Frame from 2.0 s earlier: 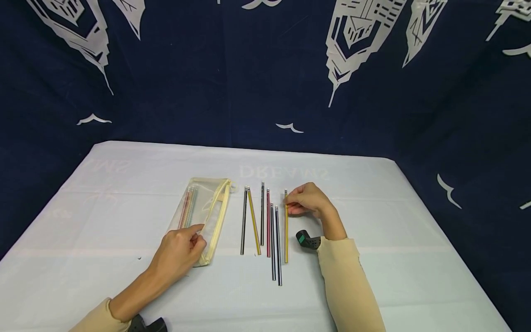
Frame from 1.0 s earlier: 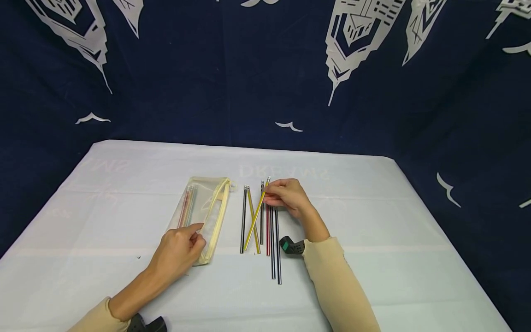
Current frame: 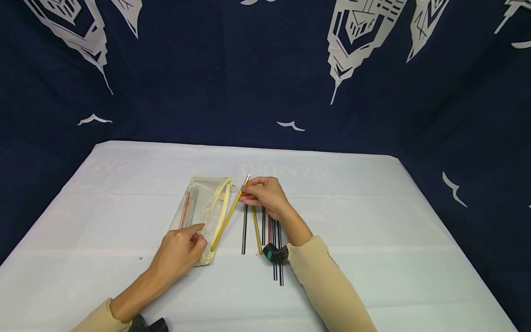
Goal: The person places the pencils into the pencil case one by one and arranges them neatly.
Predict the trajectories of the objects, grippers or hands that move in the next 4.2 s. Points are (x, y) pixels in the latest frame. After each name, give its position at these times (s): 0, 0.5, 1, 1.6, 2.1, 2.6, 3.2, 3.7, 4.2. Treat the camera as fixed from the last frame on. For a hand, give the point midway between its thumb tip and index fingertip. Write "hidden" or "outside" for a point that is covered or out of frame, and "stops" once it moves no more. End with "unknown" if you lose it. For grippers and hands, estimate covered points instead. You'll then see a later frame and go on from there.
yellow pencil: (231, 213) (221, 220) (214, 218) stops
right hand: (248, 189) (236, 196) (230, 198) (231, 197) (237, 194) (253, 189) (268, 193) (282, 208) (283, 222)

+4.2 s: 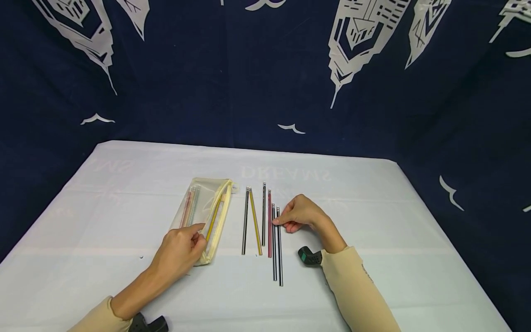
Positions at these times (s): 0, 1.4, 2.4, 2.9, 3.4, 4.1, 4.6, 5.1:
dark blue pencil: (280, 247) (290, 242) (287, 228) (274, 221) (263, 214) (240, 210) (223, 218) (217, 218)
right hand: (283, 223) (291, 219) (291, 205) (283, 199) (276, 193) (257, 192) (239, 201) (230, 204)

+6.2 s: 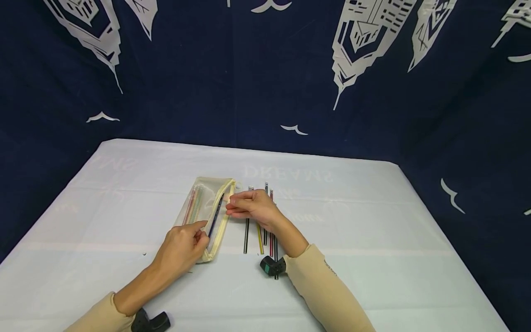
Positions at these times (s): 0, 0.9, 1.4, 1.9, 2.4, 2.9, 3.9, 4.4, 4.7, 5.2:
dark blue pencil: (276, 243) (276, 243) (276, 243) (276, 243) (278, 242) (289, 238) (281, 224) (268, 216) (258, 211) (241, 213)
right hand: (236, 201) (260, 198) (280, 208) (280, 221) (284, 222) (290, 218) (288, 205) (281, 197) (274, 196) (258, 198)

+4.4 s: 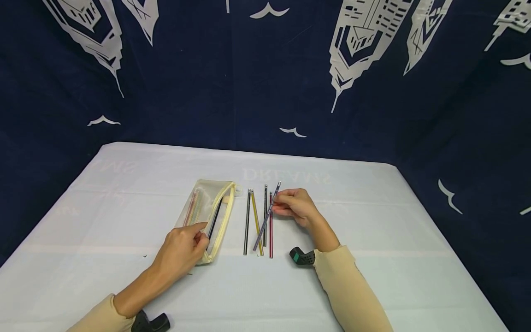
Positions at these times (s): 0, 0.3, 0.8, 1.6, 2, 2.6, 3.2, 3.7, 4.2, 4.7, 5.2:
dark blue pencil: (267, 217) (257, 213) (241, 214) (224, 220) hidden hidden hidden hidden hidden hidden hidden
right hand: (280, 199) (273, 197) (258, 199) (236, 206) (231, 206) (237, 207) (262, 200) (273, 204) (275, 212) stops

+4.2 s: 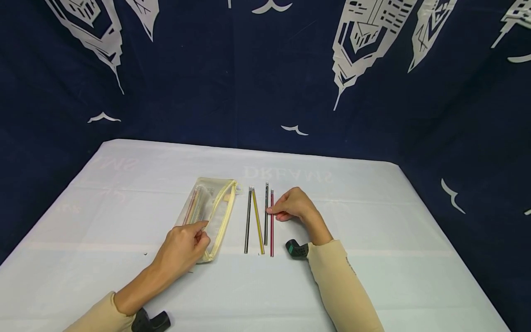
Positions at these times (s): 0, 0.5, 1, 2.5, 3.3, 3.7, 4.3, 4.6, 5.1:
red pencil: (272, 223) (275, 224) (276, 223) (267, 208) (242, 208) (228, 216) (218, 215) (213, 219) hidden
right hand: (277, 211) (279, 212) (280, 211) (275, 196) (254, 197) (239, 204) (229, 207) stops

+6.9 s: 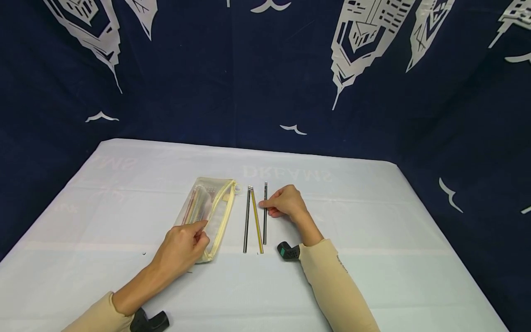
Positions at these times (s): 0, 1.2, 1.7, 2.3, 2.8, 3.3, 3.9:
dark green pencil: (265, 214) (267, 212) (261, 209) (248, 210) (235, 209) (225, 218) hidden
right hand: (270, 205) (272, 205) (266, 201) (255, 202) (244, 203) (233, 211) (225, 214)

